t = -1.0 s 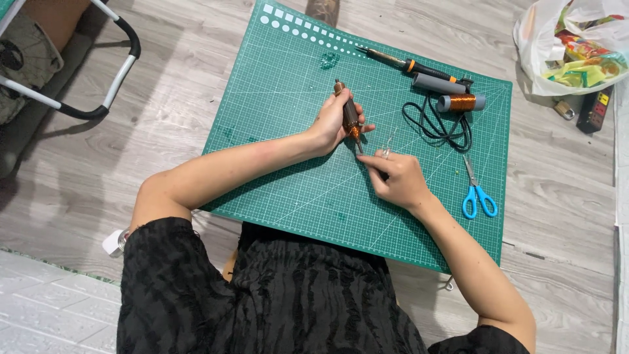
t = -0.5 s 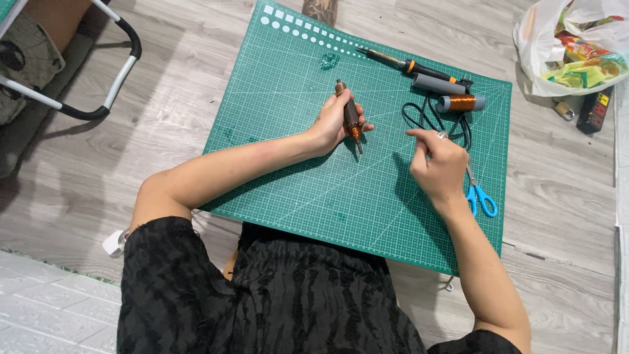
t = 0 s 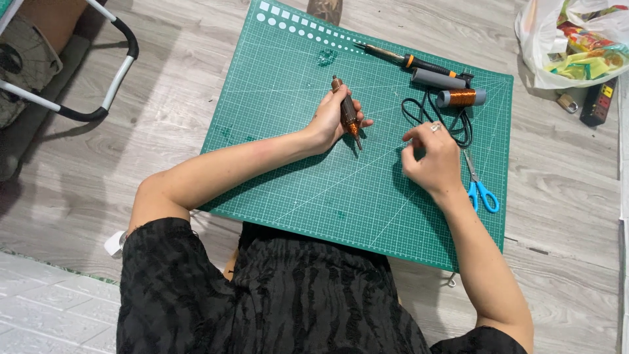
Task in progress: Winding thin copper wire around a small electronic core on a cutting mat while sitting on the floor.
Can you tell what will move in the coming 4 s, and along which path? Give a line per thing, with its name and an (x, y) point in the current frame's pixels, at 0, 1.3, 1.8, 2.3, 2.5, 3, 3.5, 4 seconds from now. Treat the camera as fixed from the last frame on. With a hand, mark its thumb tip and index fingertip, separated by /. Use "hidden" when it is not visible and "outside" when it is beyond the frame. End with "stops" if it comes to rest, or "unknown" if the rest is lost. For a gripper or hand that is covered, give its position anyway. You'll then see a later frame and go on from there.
right hand: (412, 145)/(404, 141) (361, 170)/(351, 165) (398, 155)/(384, 154) (415, 147)/(394, 143) (413, 147)/(393, 144) (411, 147)/(395, 146) stops

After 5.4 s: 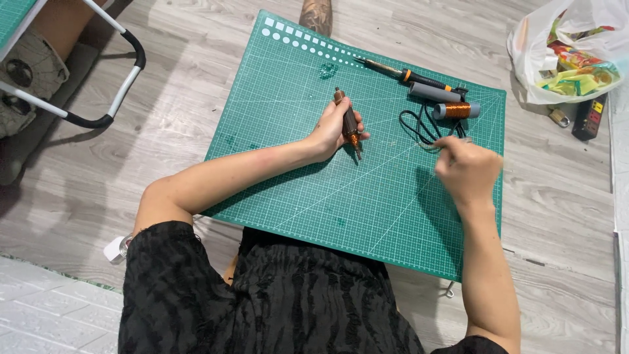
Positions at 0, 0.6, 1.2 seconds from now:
right hand: (454, 147)/(437, 149) (434, 151)/(423, 138) (381, 172)/(365, 168)

